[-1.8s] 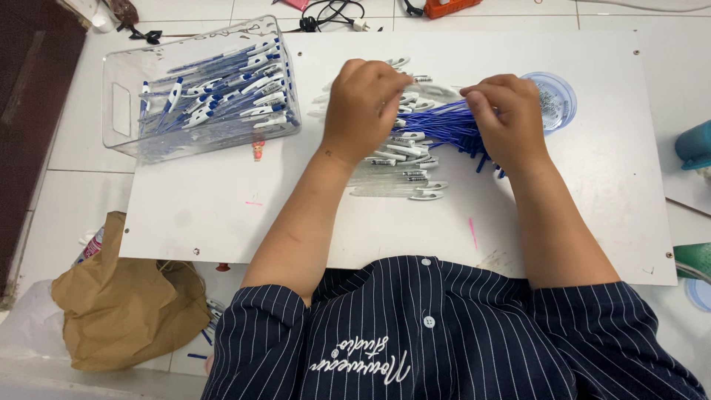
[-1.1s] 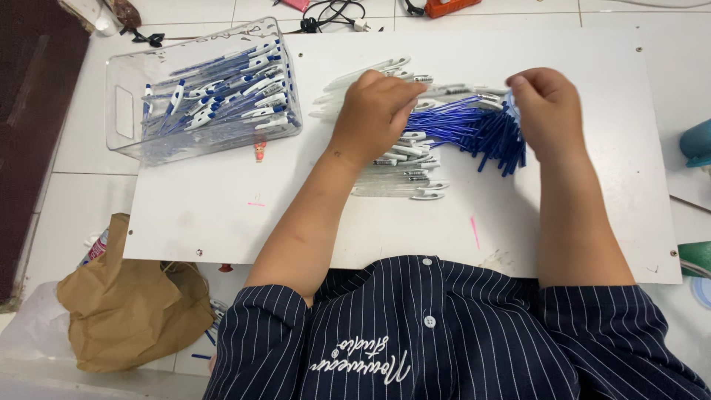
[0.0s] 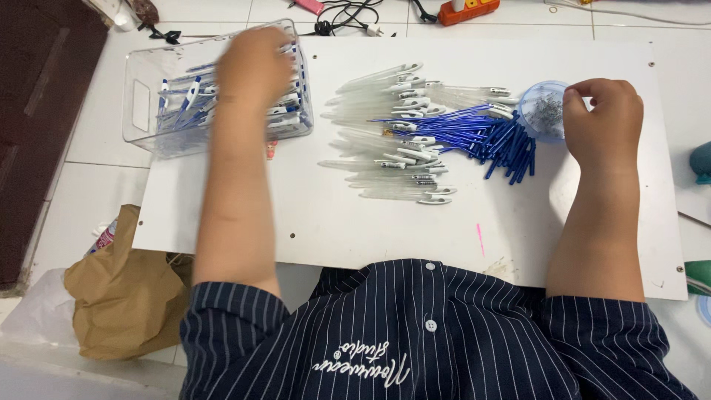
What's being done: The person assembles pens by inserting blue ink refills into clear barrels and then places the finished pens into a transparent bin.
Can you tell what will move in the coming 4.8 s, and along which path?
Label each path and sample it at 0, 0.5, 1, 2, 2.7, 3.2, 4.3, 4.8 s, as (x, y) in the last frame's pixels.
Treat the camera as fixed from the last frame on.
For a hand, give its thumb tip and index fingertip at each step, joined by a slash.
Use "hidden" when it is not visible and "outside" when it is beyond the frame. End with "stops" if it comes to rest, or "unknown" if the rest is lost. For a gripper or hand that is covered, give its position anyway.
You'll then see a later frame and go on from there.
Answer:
clear pen with white clip: hidden (247, 40) (448, 115) (431, 107) (448, 116) (413, 87) (488, 57) (486, 86)
blue ink refill: hidden hidden hidden (533, 91) (493, 122) hidden hidden hidden
left hand: (280, 60)/(294, 42) (246, 35)/(243, 43) (438, 122)/(452, 104) (417, 116)/(432, 101) (423, 117)/(443, 114) (396, 99)/(410, 82) (441, 62)/(480, 60) (474, 80)/(472, 86)
right hand: (575, 92)/(563, 93) (569, 86)/(570, 74) (485, 113)/(480, 106) (565, 87)/(559, 87) (478, 131)/(476, 118) (523, 108)/(518, 108) (575, 84)/(562, 88) (555, 102)/(552, 106)

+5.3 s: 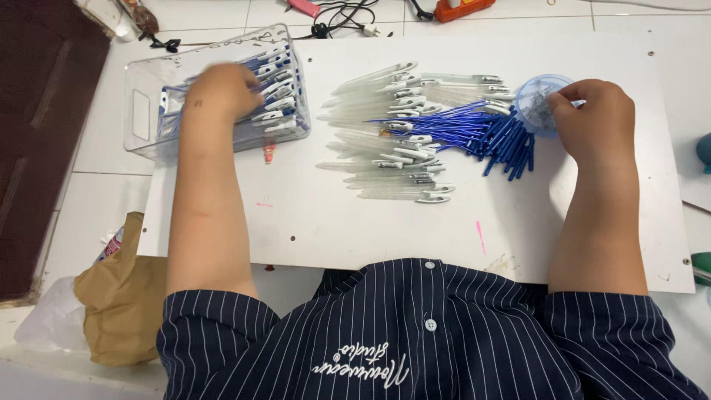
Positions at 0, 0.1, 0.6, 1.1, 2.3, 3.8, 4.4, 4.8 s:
clear pen with white clip: hidden hidden (264, 42) (456, 102) (436, 98) (485, 101) (474, 80) hidden
left hand: (261, 99)/(258, 85) (266, 106)/(261, 93) (248, 60)/(245, 69) (432, 108)/(443, 105) (408, 102)/(419, 94) (445, 83)/(471, 91) (461, 82)/(461, 81) (371, 39)/(369, 22)
right hand: (556, 97)/(554, 102) (553, 98)/(553, 103) (549, 93)/(544, 92) (505, 101)/(501, 95) (525, 108)/(511, 107) (520, 78)/(497, 103) (551, 94)/(537, 83) (568, 84)/(561, 83)

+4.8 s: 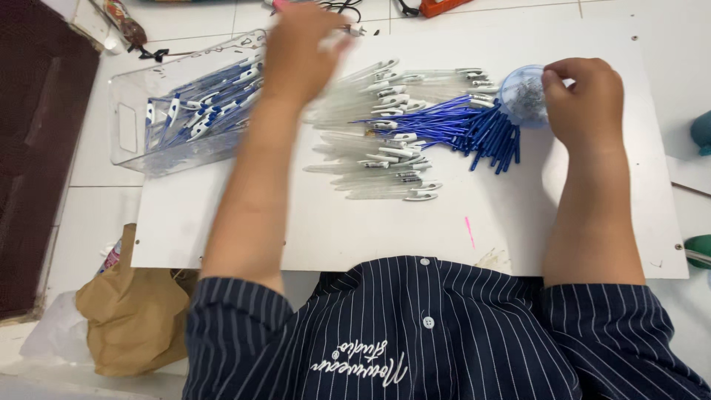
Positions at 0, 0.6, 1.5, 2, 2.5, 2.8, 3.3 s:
clear pen with white clip: hidden (231, 97) (430, 106) (400, 95) (385, 97) (435, 106) (418, 84)
blue ink refill: hidden hidden hidden (501, 74) (497, 105) hidden hidden
left hand: (351, 38)/(348, 21) (222, 99)/(229, 99) (394, 113)/(399, 114) (376, 103)/(378, 102) (371, 105)/(377, 103) (399, 100)/(407, 98) (381, 81)/(391, 77)
right hand: (550, 73)/(543, 72) (528, 85)/(525, 85) (476, 100)/(472, 100) (537, 67)/(529, 72) (505, 101)/(492, 95) (483, 91)/(462, 92) (483, 98)/(474, 100)

